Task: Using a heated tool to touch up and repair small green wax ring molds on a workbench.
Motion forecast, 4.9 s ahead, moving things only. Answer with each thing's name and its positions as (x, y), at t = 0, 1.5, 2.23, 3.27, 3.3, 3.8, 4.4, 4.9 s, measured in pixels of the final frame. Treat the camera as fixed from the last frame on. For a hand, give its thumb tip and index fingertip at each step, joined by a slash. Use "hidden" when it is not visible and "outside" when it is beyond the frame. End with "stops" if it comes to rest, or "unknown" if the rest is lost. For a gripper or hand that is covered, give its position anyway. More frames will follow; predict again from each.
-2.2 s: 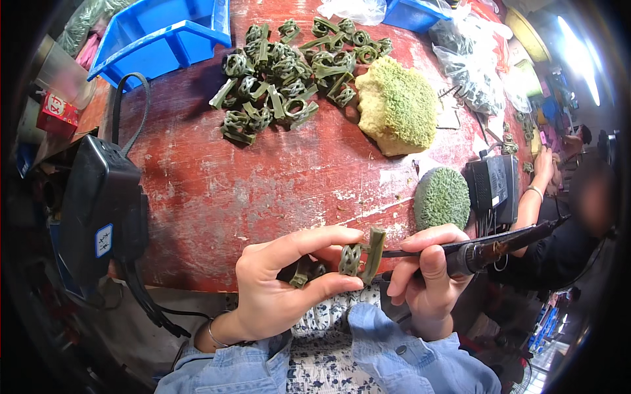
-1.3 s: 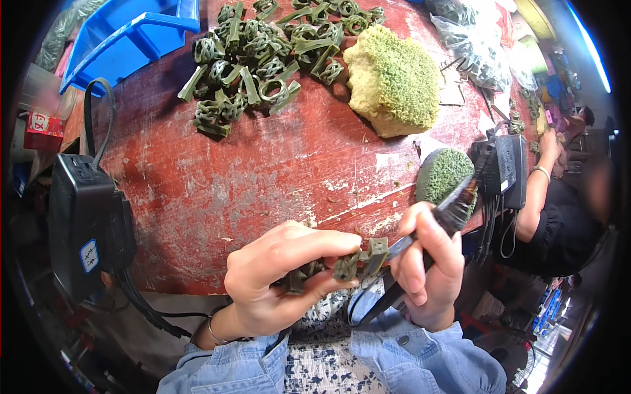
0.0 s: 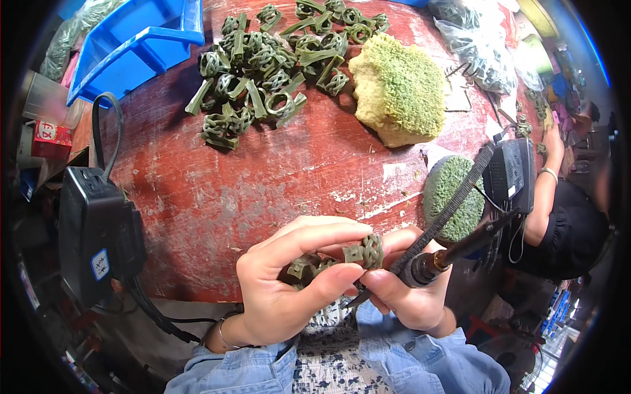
green wax ring mold with stem: (366, 252) (319, 234) (319, 233) (315, 233) (316, 233) (321, 239) (344, 256) (353, 253)
small bunch of green wax ring molds: (308, 269) (272, 271) (273, 271) (275, 273) (275, 273) (277, 278) (283, 270) (288, 264)
black soldering iron: (441, 259) (374, 269) (384, 270) (377, 265) (378, 265) (388, 269) (424, 232) (432, 248)
thin scalpel with wrapped handle: (449, 209) (409, 292) (414, 290) (411, 290) (411, 291) (418, 291) (425, 279) (423, 279)
left hand: (358, 265)/(355, 231) (305, 249)/(302, 226) (306, 250)/(302, 228) (304, 247)/(301, 229) (304, 247)/(301, 229) (306, 249)/(303, 231) (328, 265)/(341, 255) (333, 265)/(315, 217)
right hand: (370, 280)/(369, 254) (361, 295)/(391, 264) (365, 295)/(393, 266) (362, 287)/(393, 264) (363, 287)/(393, 264) (369, 291)/(393, 267) (360, 275)/(365, 248) (364, 274)/(373, 252)

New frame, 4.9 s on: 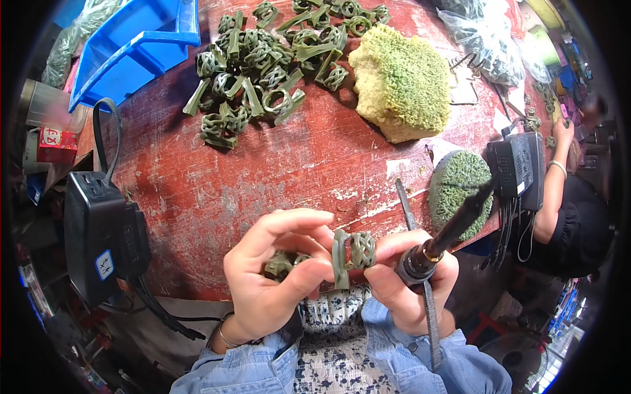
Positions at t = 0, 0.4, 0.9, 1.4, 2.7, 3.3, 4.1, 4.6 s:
green wax ring mold with stem: (353, 253) (353, 252) (358, 257) (361, 262) (327, 236) (320, 231) stops
small bunch of green wax ring molds: (285, 265) (295, 276) (297, 283) (291, 291) (278, 276) (273, 270) stops
black soldering iron: (436, 248) (432, 261) (430, 268) (426, 276) (463, 196) (386, 268) (380, 268) (380, 269)
thin scalpel with wrapped handle: (426, 281) (420, 293) (419, 301) (413, 306) (465, 252) (418, 294) stops
left hand: (331, 266)/(313, 217) (346, 269)/(329, 223) (348, 270)/(336, 234) (336, 273)/(338, 251) (313, 255)/(310, 242) (309, 252)/(301, 236) stops
right hand: (364, 275)/(374, 252) (360, 277)/(375, 246) (360, 279)/(376, 250) (354, 288)/(369, 257) (440, 209)/(461, 207) (366, 295)/(398, 268) stops

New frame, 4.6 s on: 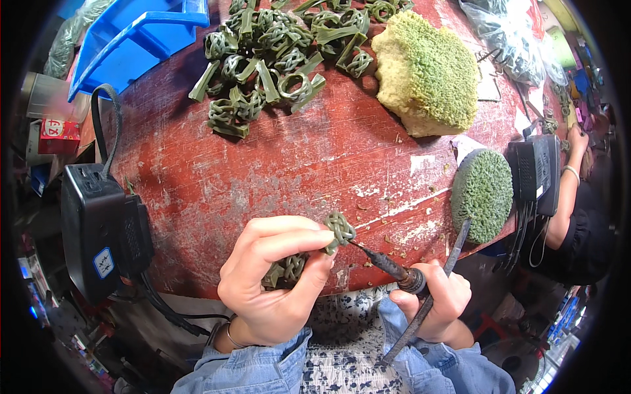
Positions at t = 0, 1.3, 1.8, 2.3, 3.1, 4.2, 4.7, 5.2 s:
green wax ring mold with stem: (338, 230) hidden (335, 230) (333, 231) (339, 233) (371, 297) (384, 282) (398, 269)
small bunch of green wax ring molds: (285, 270) hidden (284, 273) (284, 275) (287, 272) (306, 297) (309, 281) (318, 273)
black soldering iron: (396, 271) hidden (396, 269) (395, 268) (435, 287) (525, 324) (518, 303) (510, 295)
thin scalpel with wrapped handle: (430, 298) hidden (429, 298) (429, 298) (450, 307) (502, 301) (490, 284) (477, 277)

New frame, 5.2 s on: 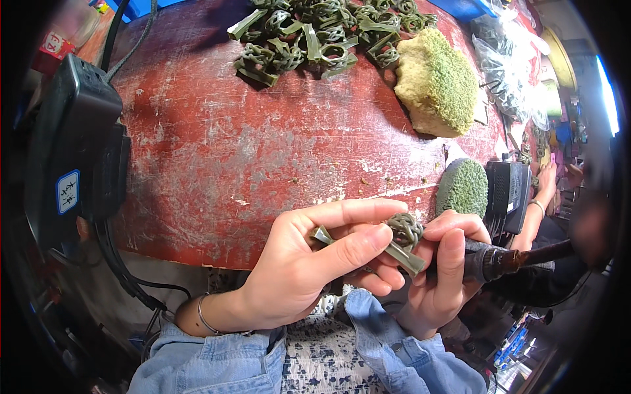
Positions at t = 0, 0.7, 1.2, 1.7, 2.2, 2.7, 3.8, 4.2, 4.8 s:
green wax ring mold with stem: (404, 238) (406, 241) (409, 241) (408, 249) stops
black soldering iron: (508, 261) (510, 263) (508, 249) (506, 249) (500, 239) (501, 236) (503, 250) stops
thin scalpel with wrapped handle: (478, 246) (474, 246) (479, 235) (479, 237) (476, 231) (477, 229) (475, 241) (467, 243) (468, 243)
left hand: (381, 226)/(395, 210) (387, 228)/(396, 210) (384, 224)/(397, 219) (385, 229)/(395, 225) (389, 234)/(395, 225) (385, 237)/(396, 227) (392, 238)/(399, 225) (391, 233)/(398, 224) (389, 233)/(395, 228)

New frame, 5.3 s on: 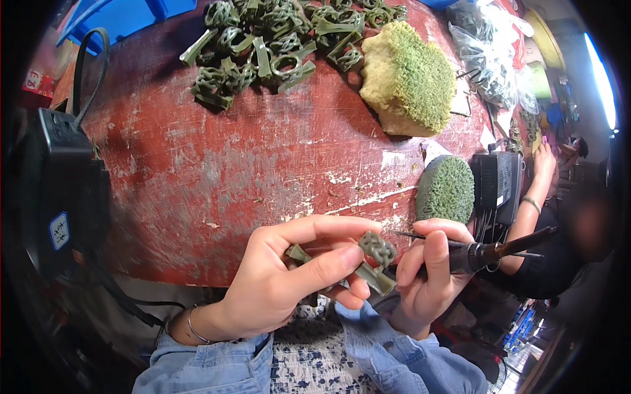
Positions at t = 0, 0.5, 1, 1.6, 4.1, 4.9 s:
green wax ring mold with stem: (377, 258) (323, 215) (310, 206) (304, 203) stops
small bunch of green wax ring molds: (299, 256) (260, 256) (270, 265) hidden hidden hidden
black soldering iron: (493, 252) (395, 222) (372, 254) (360, 253) (365, 250) (388, 253)
thin scalpel with wrapped handle: (463, 245) (421, 266) (406, 281) (400, 283) (401, 282) (409, 281)
left hand: (354, 247)/(365, 230) (304, 238)/(291, 223) (298, 233)/(302, 223) (296, 235)/(304, 223) (293, 229)/(306, 223) (298, 229)/(308, 219)
right hand: (445, 235)/(427, 228) (376, 258)/(404, 234) (359, 282)/(384, 255) (349, 281)/(381, 255) (351, 276)/(380, 254) (366, 278)/(385, 257)

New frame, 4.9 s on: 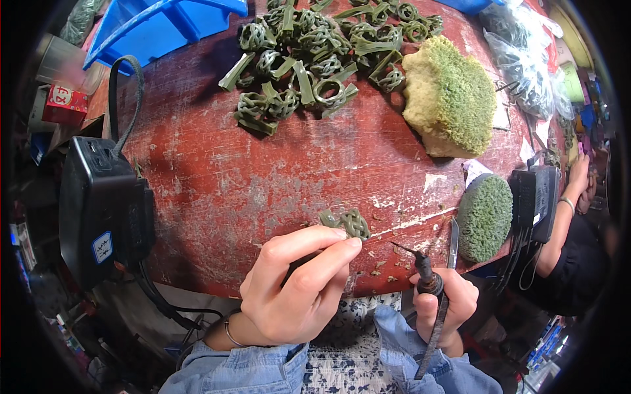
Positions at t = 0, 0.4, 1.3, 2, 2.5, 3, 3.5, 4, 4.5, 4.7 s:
green wax ring mold with stem: (348, 224) (368, 244) (384, 285) (391, 287) (403, 278) (402, 284) (406, 288) (404, 284) (404, 287) (405, 294)
small bunch of green wax ring molds: hidden hidden (325, 297) (322, 308) (330, 302) (329, 306) (333, 310) (335, 305) (336, 309) (337, 316)
black soldering iron: (425, 273) (448, 249) (460, 256) (479, 269) (482, 258) (512, 310) (512, 329) (513, 336) (514, 320) (513, 324)
thin scalpel with wrapped handle: (443, 301) (445, 300) (446, 308) (456, 299) (459, 279) (483, 294) (490, 310) (492, 313) (496, 298) (495, 301)
left hand: (340, 251)/(352, 246) (351, 269)/(368, 270) (377, 311)/(374, 240) (367, 298)/(368, 268) (375, 292)/(375, 256) (372, 293)/(373, 263) (372, 295)/(377, 267) (371, 293)/(378, 262) (372, 294)/(384, 264) (367, 294)/(384, 266)
right hand: (402, 297)/(422, 277) (390, 292)/(409, 250) (399, 309)/(399, 288) (421, 302)/(413, 290) (433, 274)/(427, 236) (468, 296)/(453, 270) (459, 307)/(453, 284) (454, 304)/(451, 285) (453, 295)/(451, 286) (446, 307)/(440, 300)

